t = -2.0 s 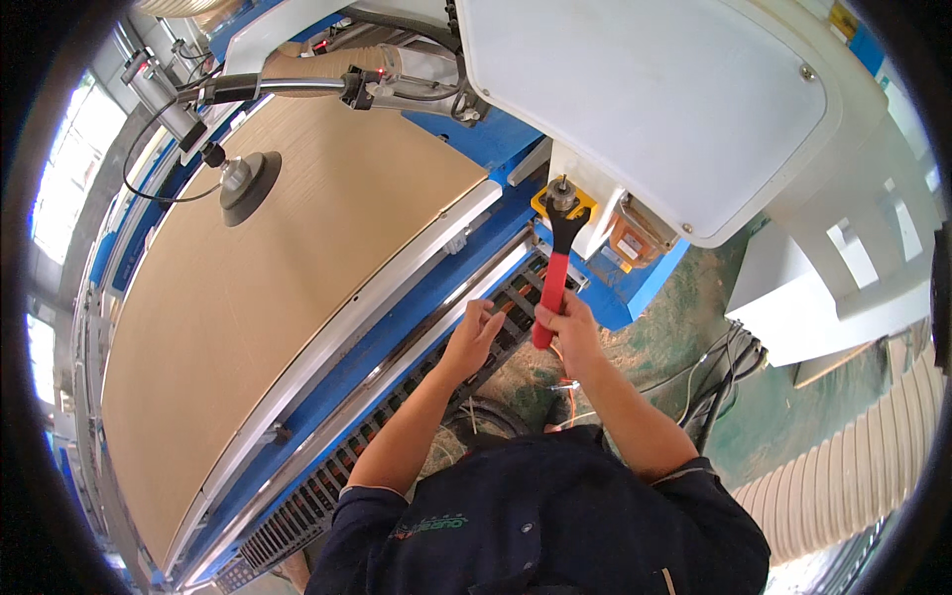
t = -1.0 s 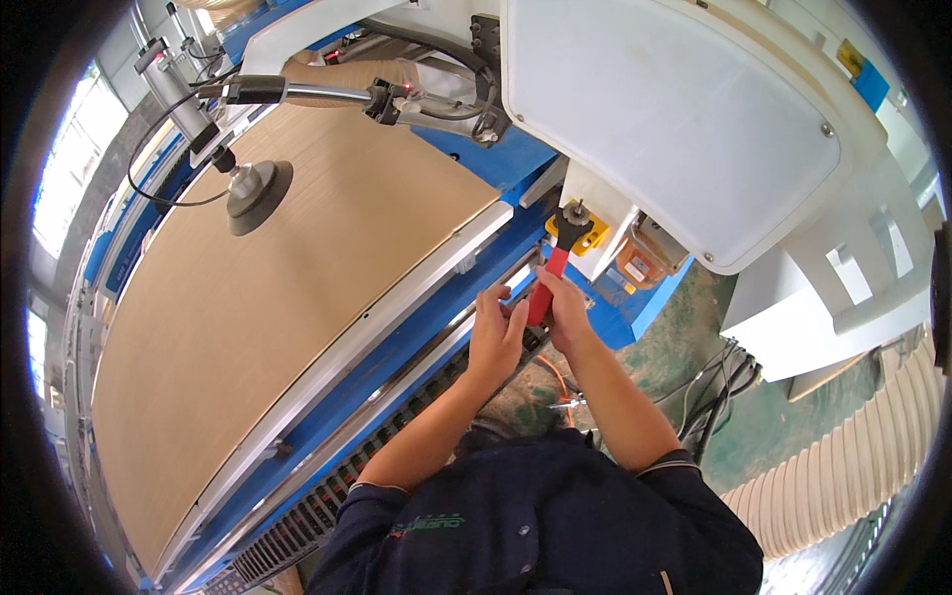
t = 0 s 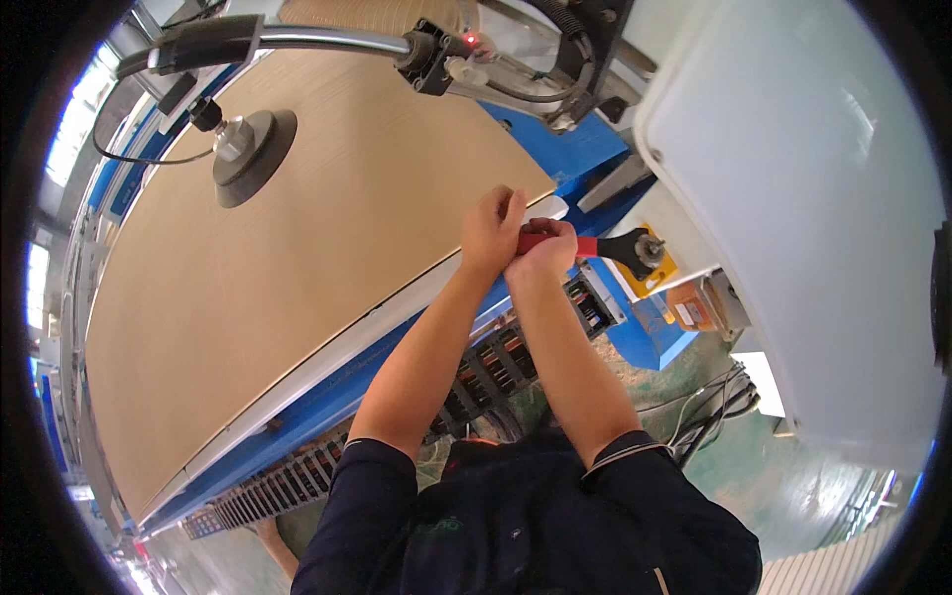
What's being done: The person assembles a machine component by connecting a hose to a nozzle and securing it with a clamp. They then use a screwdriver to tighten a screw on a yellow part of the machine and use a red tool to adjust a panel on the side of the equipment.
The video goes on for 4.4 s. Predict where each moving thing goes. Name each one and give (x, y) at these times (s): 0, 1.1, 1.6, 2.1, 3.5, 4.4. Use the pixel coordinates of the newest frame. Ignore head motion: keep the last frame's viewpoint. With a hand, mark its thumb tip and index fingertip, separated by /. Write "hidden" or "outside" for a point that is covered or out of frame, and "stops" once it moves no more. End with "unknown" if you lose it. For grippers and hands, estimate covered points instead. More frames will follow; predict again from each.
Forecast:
red-handled collet wrench: (583, 247) (622, 317) (627, 315) (623, 314) (612, 308) (604, 289)
left hand: (521, 199)/(517, 212) (592, 391)/(574, 353) (617, 396)/(591, 357) (615, 394)/(586, 357) (593, 339)/(590, 340) (556, 308)/(551, 309)
right hand: (556, 222)/(542, 223) (597, 305)/(590, 332) (606, 311)/(604, 336) (601, 312)/(600, 339) (588, 305)/(587, 323) (579, 281)/(565, 292)

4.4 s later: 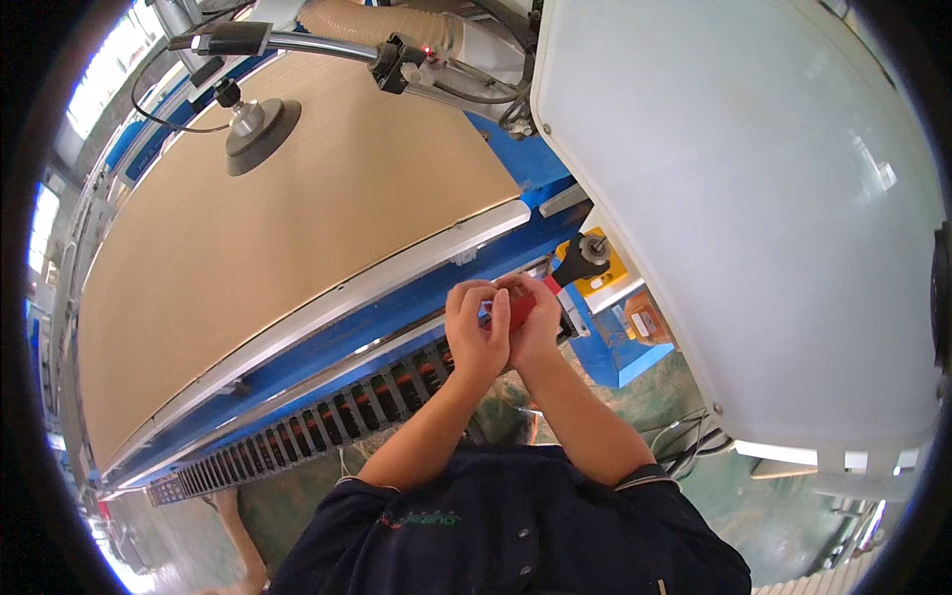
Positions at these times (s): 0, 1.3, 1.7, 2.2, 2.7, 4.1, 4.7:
red-handled collet wrench: (550, 284) (543, 279) (552, 294) (543, 273) (547, 297) (536, 267) (542, 286)
left hand: (498, 294)/(494, 296) (525, 289)/(516, 285) (526, 298)/(518, 302) (515, 279)/(501, 291) (520, 304)/(508, 326) (511, 268)/(494, 286) (516, 294)/(498, 310)
right hand: (530, 277)/(514, 285) (547, 251)/(548, 273) (548, 275)/(551, 298) (544, 245)/(544, 267) (552, 275)/(549, 297) (539, 240)/(540, 258) (547, 265)/(546, 284)

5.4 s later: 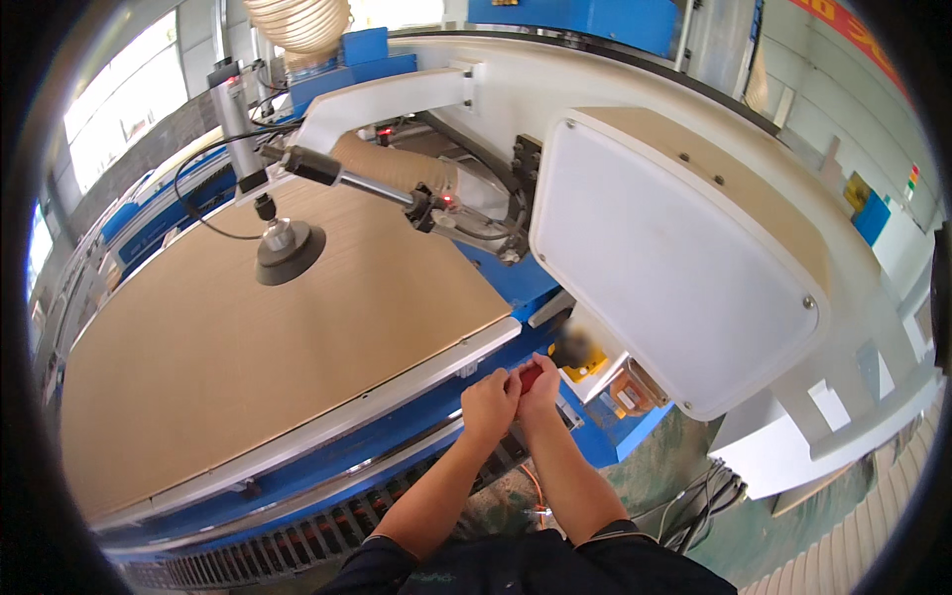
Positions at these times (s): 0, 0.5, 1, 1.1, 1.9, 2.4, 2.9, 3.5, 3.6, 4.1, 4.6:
red-handled collet wrench: (535, 370) (542, 383) (533, 370) (526, 371) (531, 386) (569, 447) (610, 396) (602, 400) (604, 399) (622, 385) (634, 387)
left hand: (516, 375)/(506, 385) (521, 391)/(508, 406) (513, 385)/(501, 389) (502, 395)/(492, 394) (450, 442)/(446, 438) (409, 469)/(411, 468) (384, 477)/(387, 478) (351, 485)/(357, 485) (322, 482)/(329, 483) (183, 476)/(182, 473) (172, 488)/(166, 485)
right hand: (536, 354)/(536, 365) (531, 375)/(533, 389) (530, 356)/(528, 370) (529, 352)/(528, 366) (525, 366)/(527, 384) (554, 450)/(567, 445) (592, 383)/(602, 387) (586, 384)/(594, 399) (589, 384)/(597, 403) (605, 385)/(632, 397) (617, 389)/(647, 394)

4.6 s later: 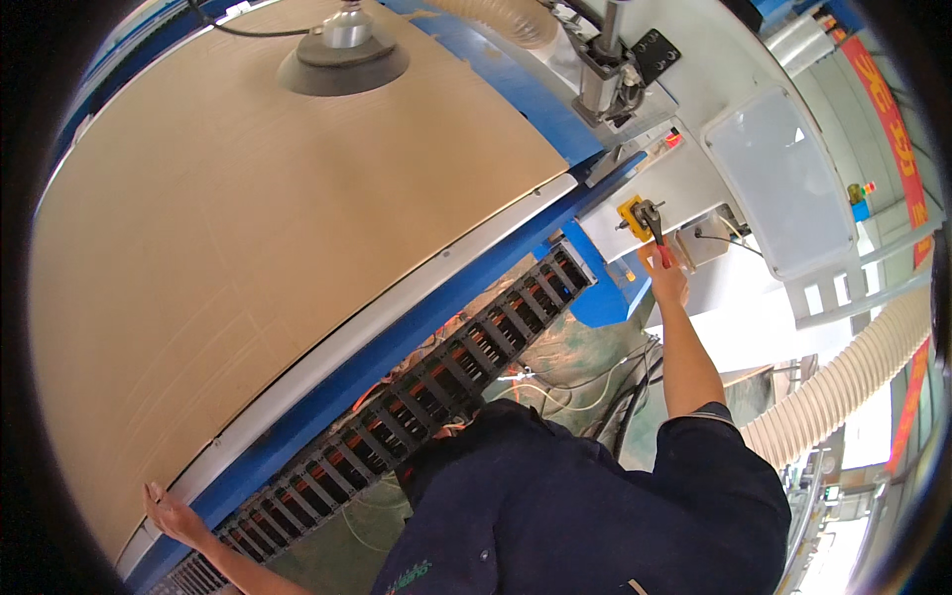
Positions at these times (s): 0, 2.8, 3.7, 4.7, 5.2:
red-handled collet wrench: (663, 253) (688, 255) (731, 259) (678, 250) (704, 263)
left hand: (154, 487)/(143, 485) (156, 515)/(141, 499) unknown
right hand: (655, 252)/(668, 261) (688, 277)/(695, 282) (720, 286)/(725, 292) (677, 265)/(687, 270) (701, 285)/(703, 292)

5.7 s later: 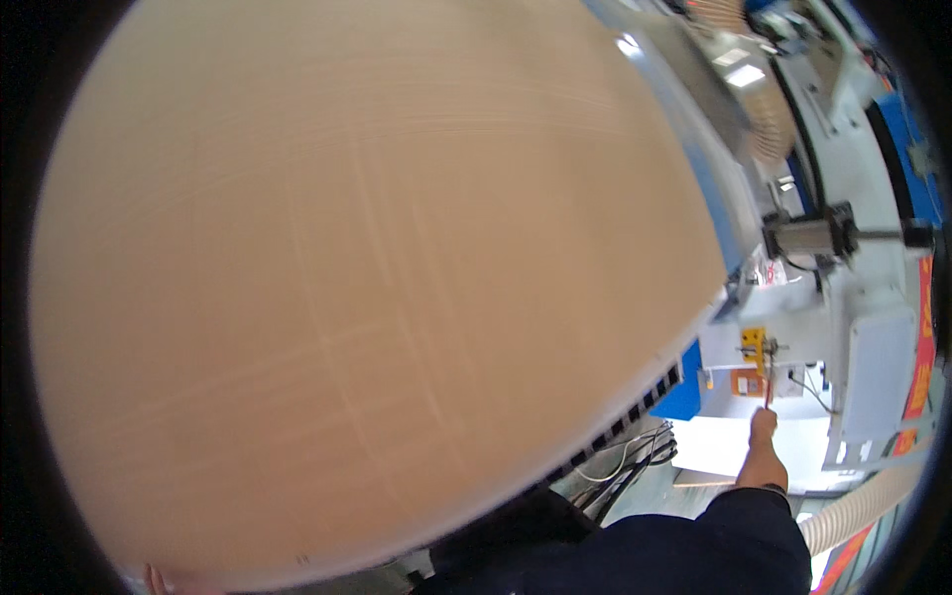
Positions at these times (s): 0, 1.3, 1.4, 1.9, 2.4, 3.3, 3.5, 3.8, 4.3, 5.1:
red-handled collet wrench: (768, 394) (749, 381) (745, 387) (742, 393) (749, 362) (750, 355) (752, 352) (749, 353) (740, 347) (740, 362)
left hand: outside/(137, 561) (652, 435)/(646, 427) (664, 440)/(658, 433) (699, 436)/(688, 432) (704, 430)/(694, 428) (723, 412)/(714, 407) (722, 412)/(712, 407) (720, 414)/(711, 409) (725, 378)/(716, 366) (746, 347)/(738, 354)
right hand: (761, 409)/(761, 415) (741, 394)/(737, 401) (736, 401)/(731, 410) (737, 410)/(725, 414) (747, 360)/(740, 361) (747, 353)/(738, 357) (749, 349)/(741, 351) (746, 351)/(739, 353) (740, 335)/(729, 340) (713, 349)/(714, 354)

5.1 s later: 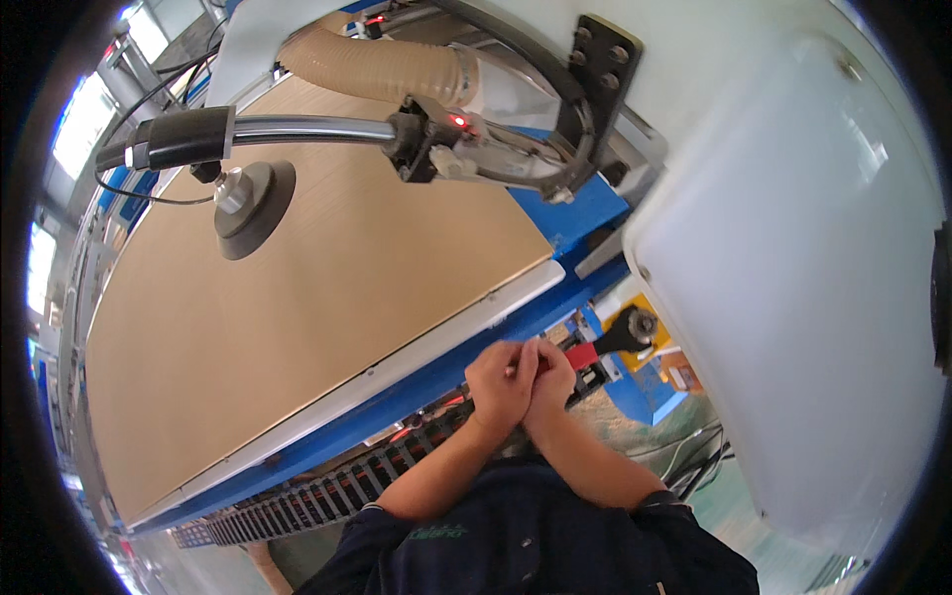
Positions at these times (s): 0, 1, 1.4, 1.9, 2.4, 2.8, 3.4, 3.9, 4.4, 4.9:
red-handled collet wrench: (577, 357) (584, 342) (587, 352) (581, 341) (583, 337) (566, 371) (582, 462) (593, 459) stops
left hand: (530, 342)/(523, 353) (519, 322)/(515, 340) (529, 336)/(520, 361) (515, 321)/(512, 348) (516, 314)/(511, 336) (490, 357)/(495, 356) (634, 332)/(606, 271) (629, 308)/(633, 283) (616, 299)/(617, 275) (608, 297)/(604, 273)
right hand: (539, 346)/(532, 353) (537, 339)/(538, 333) (545, 351)/(553, 362) (536, 342)/(542, 348) (535, 335)/(539, 341) (515, 366)/(522, 371) (586, 454)/(578, 460) (597, 454)/(589, 457) stops

